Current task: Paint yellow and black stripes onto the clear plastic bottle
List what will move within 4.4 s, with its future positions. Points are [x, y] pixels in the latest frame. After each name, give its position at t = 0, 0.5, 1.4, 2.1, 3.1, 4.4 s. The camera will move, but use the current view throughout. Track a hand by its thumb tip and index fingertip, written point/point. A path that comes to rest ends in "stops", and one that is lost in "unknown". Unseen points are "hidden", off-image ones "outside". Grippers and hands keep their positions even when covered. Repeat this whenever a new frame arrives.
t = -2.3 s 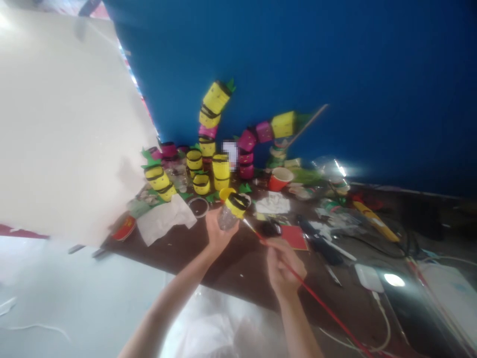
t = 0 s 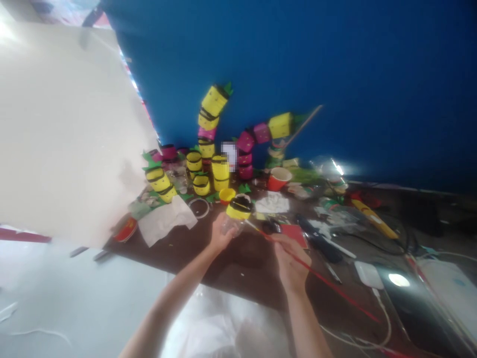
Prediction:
long red paintbrush: [309, 268] [312, 268] [311, 265] [302, 256] [305, 256] [303, 265]

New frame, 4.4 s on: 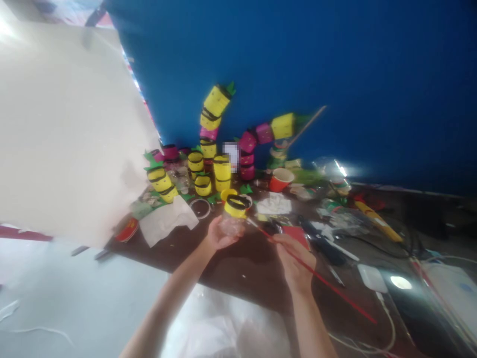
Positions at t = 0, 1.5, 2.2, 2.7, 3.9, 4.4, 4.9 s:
clear plastic bottle with yellow and black rim: [234, 215] [230, 218] [227, 216] stops
long red paintbrush: [308, 268] [303, 272] [304, 272] [303, 270] hidden [300, 255] [298, 252]

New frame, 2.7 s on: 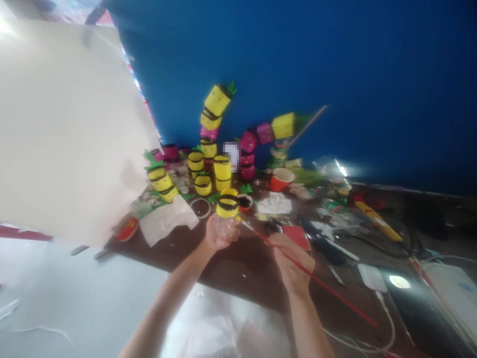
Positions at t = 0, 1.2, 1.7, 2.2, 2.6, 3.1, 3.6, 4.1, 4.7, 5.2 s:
long red paintbrush: [304, 270] hidden [301, 255] [299, 251] [298, 248] [296, 245] [287, 251] stops
left hand: [220, 213]/[233, 219] [218, 212]/[234, 218] [219, 212]/[234, 219] [219, 212]/[234, 220] [220, 213]/[232, 221] [219, 213]/[227, 224] [221, 213]/[226, 225] [220, 211]/[225, 222] [219, 211]/[225, 222] [220, 213]/[222, 226]

